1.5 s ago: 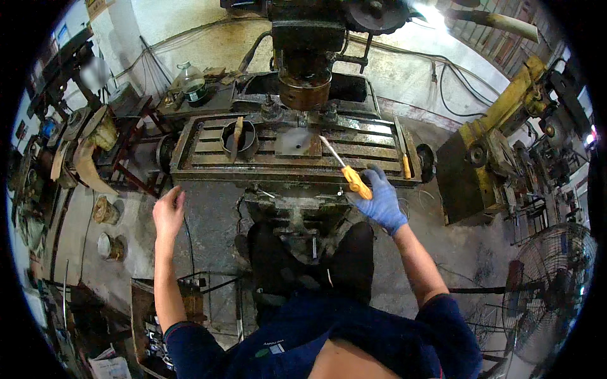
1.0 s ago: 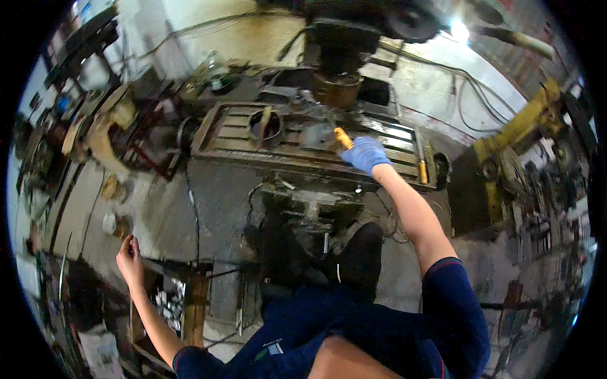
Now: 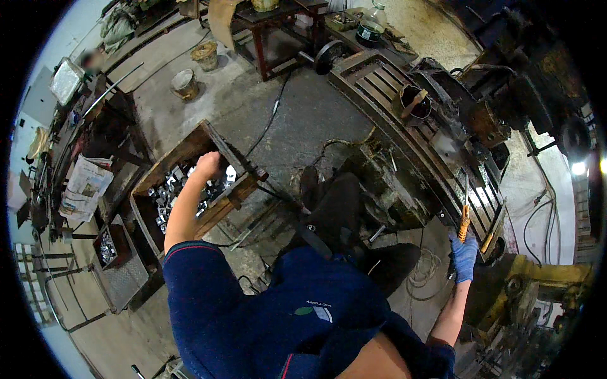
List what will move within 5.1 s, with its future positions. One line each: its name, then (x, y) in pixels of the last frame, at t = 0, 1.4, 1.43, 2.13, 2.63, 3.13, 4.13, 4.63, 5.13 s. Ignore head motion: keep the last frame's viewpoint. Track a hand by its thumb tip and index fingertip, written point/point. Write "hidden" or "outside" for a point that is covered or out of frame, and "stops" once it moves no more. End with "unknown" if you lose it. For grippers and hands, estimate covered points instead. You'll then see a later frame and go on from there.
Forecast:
flat file with chunky yellow handle: (466, 210) (430, 207) (444, 201) (447, 212) stops
small shiny metal block: hidden (413, 163) (415, 162) (454, 144) (462, 140) (459, 137) (458, 138) (459, 138) (468, 143)
left hand: (220, 167)/(219, 160) (399, 161)/(396, 157) (404, 160)/(402, 156) (446, 144)/(448, 138) (451, 142)/(451, 130) (451, 140)/(447, 131) (449, 140)/(440, 133) (448, 138)/(445, 129) (420, 158)/(424, 151)
right hand: (451, 232)/(455, 237) (424, 239)/(431, 237) (435, 231)/(439, 231) (442, 230)/(444, 230) (493, 249)/(494, 247) unknown

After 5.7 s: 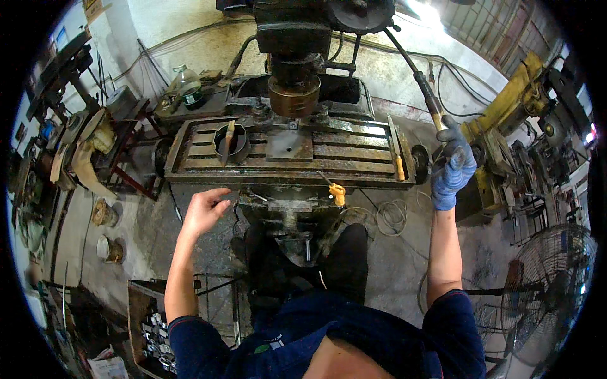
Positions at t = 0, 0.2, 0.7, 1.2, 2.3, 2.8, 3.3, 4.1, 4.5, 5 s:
flat file with chunky yellow handle: (335, 189) (335, 189) (335, 189) (335, 189) (320, 188) (352, 172) (313, 148) (345, 177) (332, 180) (333, 188)
long machine feed lever: (428, 93) (424, 85) (447, 84) (472, 82) (478, 13) stops
small shiny metal block: hidden hidden hidden hidden (153, 253) (217, 228) (208, 246) (285, 150) (286, 141) (290, 129)
left hand: (228, 203)/(228, 192) (198, 215)/(198, 205) (139, 297)/(134, 292) (179, 305)/(171, 304) (146, 244)/(153, 237) (208, 216)/(214, 220) (205, 239)/(209, 233) (278, 161)/(289, 147) (283, 147)/(287, 138) (289, 136)/(289, 132)
right hand: (461, 152)/(444, 147) (454, 138)/(442, 135) (479, 132)/(477, 117) (502, 113)/(495, 97) (332, 200)/(330, 197) (336, 196)/(347, 181) (315, 166)/(332, 165) (351, 202)/(360, 196) (330, 193)/(339, 190) (359, 203)/(365, 198)

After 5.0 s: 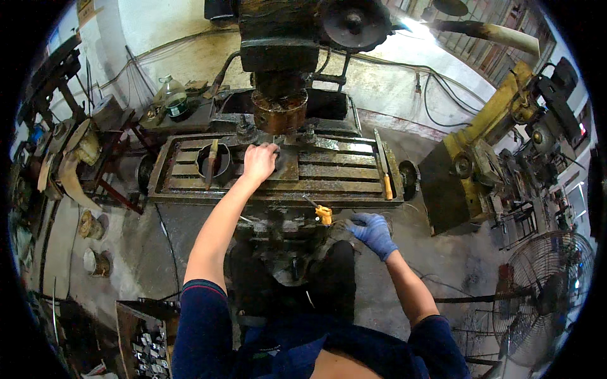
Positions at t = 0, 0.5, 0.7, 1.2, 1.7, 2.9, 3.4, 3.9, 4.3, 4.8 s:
long machine feed lever: (482, 30) (482, 30) (482, 30) (456, 87) (434, 98) (438, 102) (436, 103) (431, 108) (425, 110) (418, 113)
wooden-handled oil brush: (211, 162) (211, 162) (211, 162) (211, 162) (211, 162) (208, 163) (251, 146) (265, 148) (264, 156) (264, 158)
left hand: (274, 155)/(274, 151) (277, 149)/(270, 140) (275, 149)/(269, 139) (278, 148)/(267, 149) (278, 149)/(264, 152) (209, 180)/(203, 166) (246, 149)/(246, 147) (257, 152)/(256, 148) (251, 161)/(254, 159) (251, 165)/(255, 161)
right hand: (346, 224)/(353, 218) (436, 142)/(439, 132) (541, 65)/(522, 36) (518, 145)/(496, 131) (493, 159)/(469, 144) (488, 157)/(466, 147) (486, 160)/(465, 145) (480, 169)/(455, 162) (468, 176)/(446, 169) (453, 180)/(438, 182)

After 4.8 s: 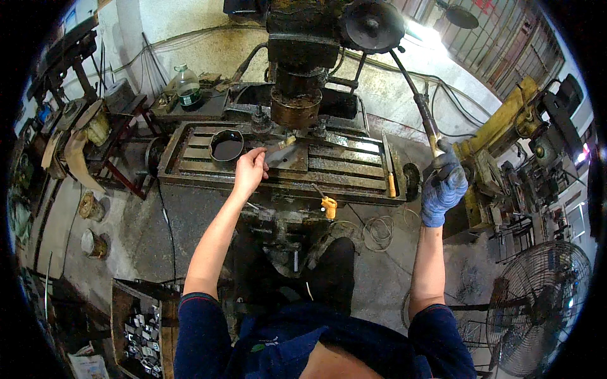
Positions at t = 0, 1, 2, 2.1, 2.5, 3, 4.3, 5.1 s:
flat file with chunky yellow handle: (326, 202) (326, 202) (326, 202) (326, 202) (326, 202) (342, 190) (286, 261) (282, 258)
long machine feed lever: (424, 111) (444, 99) (478, 46) (478, 46) (478, 46) (478, 46) hidden hidden
wooden-handled oil brush: (276, 148) (283, 141) (246, 138) (233, 132) (226, 143) stops
left hand: (263, 153)/(266, 150) (273, 150)/(273, 144) (236, 151)/(237, 143) (226, 147)/(226, 138) (225, 161)/(220, 150) (182, 198)/(177, 191) (247, 235)/(252, 230) (160, 300)/(153, 297)
right hand: (453, 173)/(440, 177) (489, 152)/(466, 139) (493, 134)/(491, 118) (438, 177)/(431, 170) (335, 218)/(337, 213) (328, 210)/(343, 193) (305, 279)/(307, 270) (300, 279)/(302, 265)

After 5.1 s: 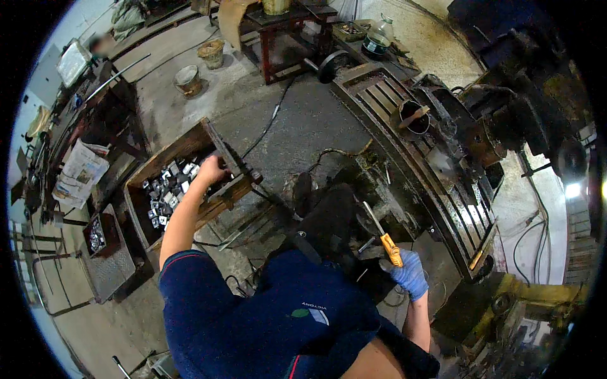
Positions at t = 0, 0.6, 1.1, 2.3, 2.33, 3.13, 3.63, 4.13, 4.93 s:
flat file with chunky yellow handle: (385, 238) (383, 239) (382, 240) (367, 237) (366, 237) (458, 212) (438, 228) stops
small shiny metal block: hidden hidden (218, 159) (242, 133) (257, 132) (403, 171) (442, 165) (452, 159) (455, 157)
left hand: (227, 170)/(222, 161) (224, 171)/(220, 163) (225, 174)/(223, 165) (232, 127)/(238, 129) (246, 126)/(252, 132) (402, 175)/(402, 170) (437, 166)/(441, 162) (447, 160)/(450, 156) (451, 161)/(450, 151)
right hand: (379, 264)/(387, 256) (375, 265)/(381, 253) (375, 266)/(381, 254) (366, 265)/(373, 249) (364, 264)/(371, 247) (446, 225)/(447, 223) (432, 241)/(431, 240) (436, 278)/(437, 276) unknown

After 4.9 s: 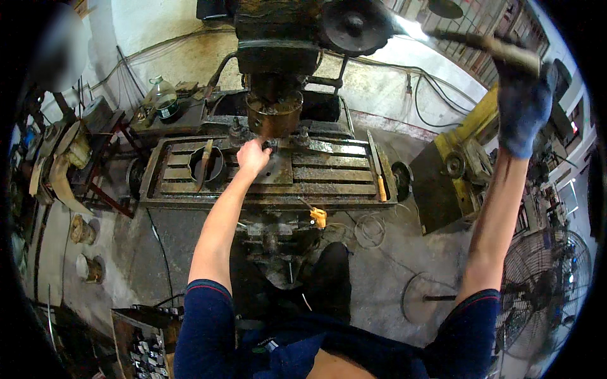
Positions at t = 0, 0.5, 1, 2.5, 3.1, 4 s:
long machine feed lever: (482, 44) (433, 104) (432, 104) (408, 106) (439, 97) (462, 70)
small shiny metal block: (270, 144) (265, 147) (265, 146) (218, 286) hidden hidden
left hand: (271, 150)/(264, 143) (266, 151)/(254, 154) (264, 151)/(253, 151) outside (121, 333)/(115, 327) (145, 328)/(144, 323)
right hand: (541, 77)/(521, 48) (485, 167)/(465, 153) (478, 158)/(460, 140) (441, 169)/(427, 157) (468, 150)/(459, 136) (504, 102)/(506, 86)

